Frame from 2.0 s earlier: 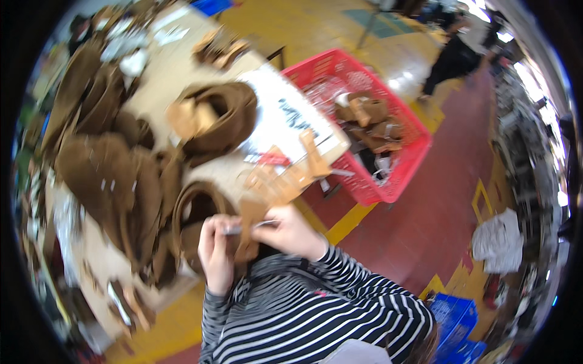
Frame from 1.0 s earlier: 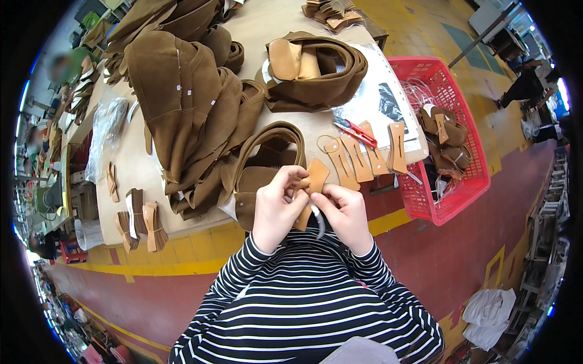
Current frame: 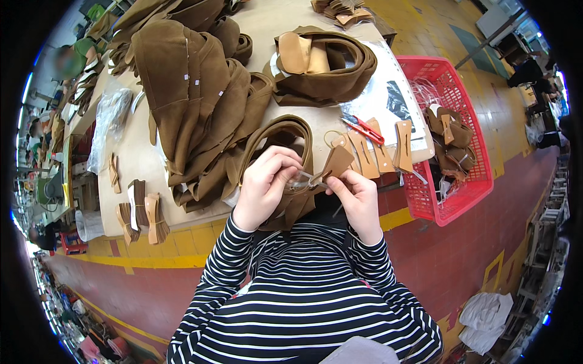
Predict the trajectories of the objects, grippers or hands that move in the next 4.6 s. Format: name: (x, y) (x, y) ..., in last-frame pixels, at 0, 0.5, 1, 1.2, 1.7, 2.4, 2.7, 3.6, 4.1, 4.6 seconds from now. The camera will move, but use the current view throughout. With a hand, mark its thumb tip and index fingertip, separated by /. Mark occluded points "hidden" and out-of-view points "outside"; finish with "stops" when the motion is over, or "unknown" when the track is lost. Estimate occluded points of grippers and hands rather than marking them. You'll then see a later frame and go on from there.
rolled brown suede bundle: (276, 150) (276, 150) (276, 150) (276, 150) (272, 156) (261, 180) (266, 172) (268, 180) stops
small stack of tan leather tabs: (332, 171) (326, 170) (311, 164) (309, 160) (303, 162) (292, 177) (295, 162) (303, 147) stops
white plastic tie string: (308, 177) (320, 183) (316, 173) (312, 167) (306, 171) (297, 186) (301, 171) (279, 165) (291, 147) (291, 166)
left hand: (292, 171)/(296, 171) (313, 186)/(311, 175) (307, 170)/(298, 166) (305, 165)/(296, 159) (298, 161)/(294, 158) (281, 182)/(277, 165) (287, 166)/(273, 161) (276, 153)/(279, 148) (283, 159)/(286, 154) (290, 171)/(295, 176)
right hand: (329, 180)/(327, 183) (329, 180)/(329, 180) (324, 174)/(325, 168) (318, 170)/(318, 169) (317, 177)/(315, 177) (284, 162)/(271, 159) (299, 158)/(294, 151) (288, 176)/(287, 169) (293, 164)/(291, 154) (296, 166)/(292, 159)

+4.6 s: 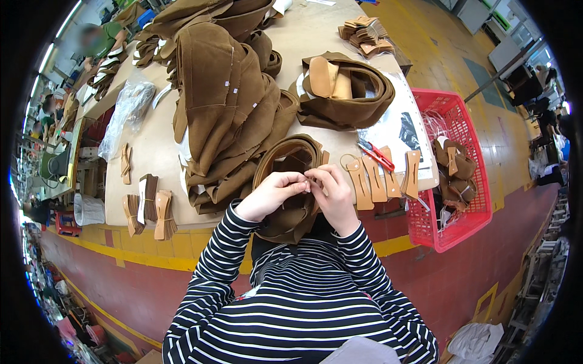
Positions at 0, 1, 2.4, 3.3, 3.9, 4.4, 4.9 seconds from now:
rolled brown suede bundle: (289, 189) (294, 190) (291, 179) (296, 192) (407, 132) (441, 134) (441, 134)
small stack of tan leather tabs: (323, 162) (325, 173) (328, 172) (326, 182) hidden hidden (450, 140)
white plastic tie string: (309, 182) (314, 183) (317, 190) (300, 188) hidden hidden hidden
left hand: (307, 187)/(311, 192) (292, 177)/(297, 171) (313, 194)/(315, 191) (289, 183)/(286, 160) outside outside outside
right hand: (313, 183)/(311, 176) (343, 182)/(332, 181) (323, 191)/(325, 185) (335, 196)/(320, 185) (472, 156)/(472, 137) (468, 149)/(471, 133) (356, 177)/(351, 165)

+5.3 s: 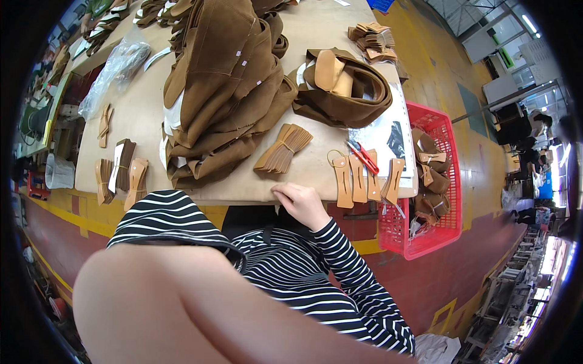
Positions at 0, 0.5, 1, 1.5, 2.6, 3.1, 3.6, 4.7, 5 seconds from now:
rubber-banded stack of brown tabs: (283, 148) (283, 148) (283, 148) (283, 148) (273, 149) (269, 153) stops
stack of tan slotted leather tabs: (394, 180) (394, 180) (394, 180) (394, 180) (397, 172) (340, 176) (333, 176) (328, 182) (326, 180)
tan slotted leather tab: hidden hidden hidden hidden hidden hidden (354, 187) (384, 169) (388, 174)
left hand: outside outside (246, 117)/(254, 118) (286, 160)/(272, 130) (274, 175)/(275, 160) (327, 184)/(336, 174) (327, 192)/(328, 177) (315, 182)/(323, 178) (313, 183)/(319, 177)
right hand: (279, 193)/(278, 189) (279, 188)/(279, 183) (278, 188)/(278, 184) (281, 195)/(279, 189) (390, 177)/(406, 170) (331, 183)/(349, 165) (360, 188)/(355, 181) (390, 170)/(396, 163) (367, 179)/(369, 170)

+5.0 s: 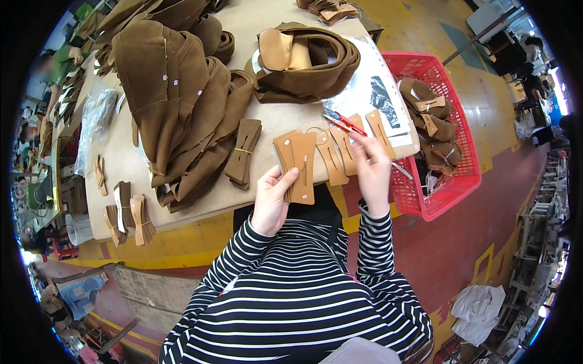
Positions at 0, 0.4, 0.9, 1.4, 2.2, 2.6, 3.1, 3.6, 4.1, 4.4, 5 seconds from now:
stack of tan slotted leather tabs: (298, 167) (301, 169) (340, 157) (338, 165) (345, 164) (291, 161) (275, 152) (266, 179) (281, 187) (280, 190) (284, 198)
folded brown suede bundle: (148, 86) (148, 86) (148, 86) (145, 75) (66, 128) (196, 165) (218, 168) (228, 171) stops
red thread snips: (346, 124) (346, 124) (346, 124) (346, 124) (346, 124) (346, 124) (346, 124) (346, 124) (346, 124) (346, 124) (437, 143)
left hand: (294, 171)/(301, 162) (291, 170)/(301, 165) (295, 167)/(293, 158) (147, 71)/(127, 71) (37, 164)/(25, 149) (193, 172)/(181, 157) (251, 155)/(252, 149) (236, 161)/(240, 148) (255, 166)/(273, 174) (258, 175)/(268, 186) (261, 170)/(274, 184)
right hand: (354, 149)/(355, 138) (316, 165)/(314, 160) (351, 156)/(346, 148) (348, 160)/(342, 146) (356, 159)/(352, 146) (287, 168)/(282, 158) (265, 152)/(258, 149) (417, 178)/(418, 182) (422, 148)/(421, 144) (370, 130)/(370, 118) (432, 144)/(434, 141)

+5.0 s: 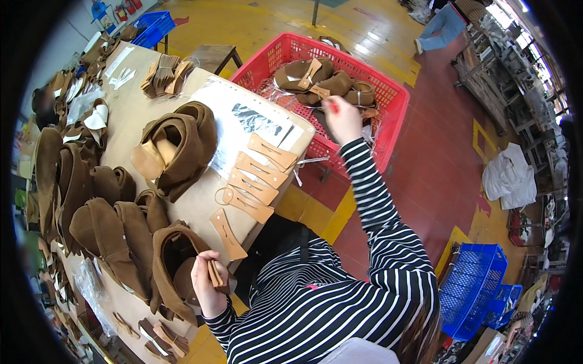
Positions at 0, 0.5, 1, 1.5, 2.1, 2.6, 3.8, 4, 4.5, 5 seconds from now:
stack of tan slotted leather tabs: (215, 272) (222, 270) (271, 273) (243, 264) (235, 281) (242, 281) (229, 267) (237, 262) (247, 262) (189, 286)
red thread snips: (332, 106) (359, 118) (329, 170) (345, 182) (338, 167) (348, 157) (278, 137) (286, 138) stops
long white plastic tie strip: hidden hidden (322, 162) (283, 188) (272, 205) (281, 204) (199, 218) (197, 222) (218, 220) (217, 222)
left hand: (199, 257)/(218, 259) (206, 252)/(218, 253) (263, 248)/(249, 214) (234, 240)/(244, 243) (225, 258)/(232, 258) (230, 259)/(238, 259) (211, 250)/(217, 247) (221, 245)/(222, 241) (233, 247)/(233, 243) (166, 279)/(167, 275)
right hand: (328, 110)/(329, 106) (349, 125)/(347, 128) (310, 180)/(298, 186) (347, 164)/(328, 168) (338, 149)/(325, 158) (350, 137)/(334, 138) (268, 137)/(269, 126) (250, 174)/(249, 172) (233, 240)/(235, 238) (320, 131)/(321, 132)

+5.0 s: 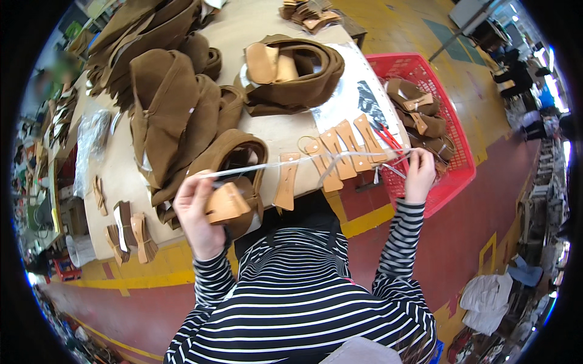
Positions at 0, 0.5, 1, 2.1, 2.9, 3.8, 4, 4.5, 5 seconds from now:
stack of tan slotted leather tabs: (226, 203) (192, 229) (294, 212) (299, 188) (312, 184) (296, 193) (301, 195) (301, 196) (305, 184)
long white plastic tie strip: (296, 162) (217, 189) (309, 190) (306, 218) (283, 196) (292, 195) (294, 194) (299, 206) (272, 182)
left hand: (206, 181)/(210, 178) (173, 201)/(173, 194) (286, 184)/(293, 181) (284, 200)/(288, 194) (261, 190)/(259, 188) (294, 196)/(287, 184) (297, 199)/(292, 186) (292, 203)/(295, 189) (250, 185)/(245, 175)
right hand: (415, 153)/(414, 155) (425, 171)/(428, 170) (325, 190)/(315, 175) (301, 198)/(296, 183) (311, 194)/(306, 190) (299, 200)/(303, 200) (303, 196)/(305, 197) (302, 193)/(299, 193) (311, 180)/(307, 187)

